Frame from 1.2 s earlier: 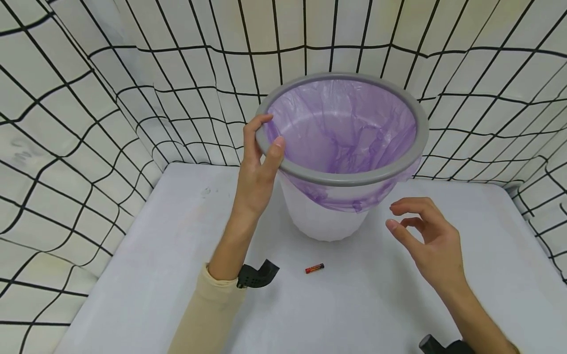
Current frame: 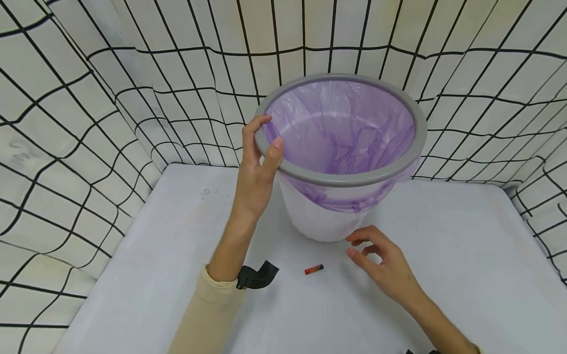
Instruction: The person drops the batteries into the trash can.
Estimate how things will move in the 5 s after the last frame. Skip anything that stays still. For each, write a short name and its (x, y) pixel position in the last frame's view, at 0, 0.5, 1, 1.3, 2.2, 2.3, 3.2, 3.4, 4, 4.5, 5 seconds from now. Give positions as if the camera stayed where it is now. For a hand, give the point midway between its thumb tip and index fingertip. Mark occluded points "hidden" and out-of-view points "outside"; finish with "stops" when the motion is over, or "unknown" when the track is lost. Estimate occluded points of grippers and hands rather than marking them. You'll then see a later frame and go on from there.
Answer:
small red and black battery: (314, 268) (314, 268) (314, 268) (314, 268) (314, 271) (315, 270) (329, 261) (334, 259) (347, 254) (359, 247) (369, 239)
right hand: (336, 245) (324, 257) (314, 261) (311, 264) (304, 273) (305, 272) (319, 264) (324, 262) (338, 255) (349, 249) (361, 240)

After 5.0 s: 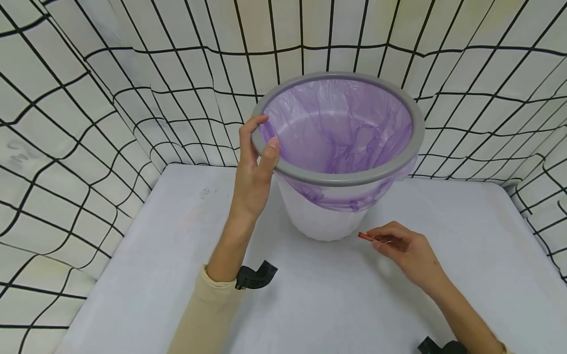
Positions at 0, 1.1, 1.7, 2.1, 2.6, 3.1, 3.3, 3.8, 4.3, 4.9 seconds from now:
small red and black battery: (368, 238) (406, 208) (423, 192) (435, 173) (447, 157) (447, 149) (445, 144) (432, 139) (416, 130) hidden
right hand: (360, 239) (397, 212) (415, 196) (428, 180) (439, 165) (439, 157) (439, 154) (427, 146) (418, 131) (418, 137)

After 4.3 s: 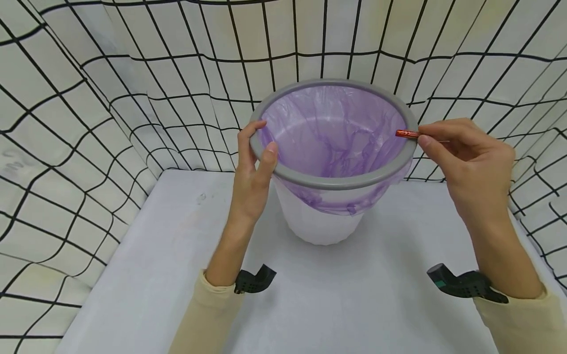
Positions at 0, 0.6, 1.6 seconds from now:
right hand: (410, 135) (411, 140) (401, 187)

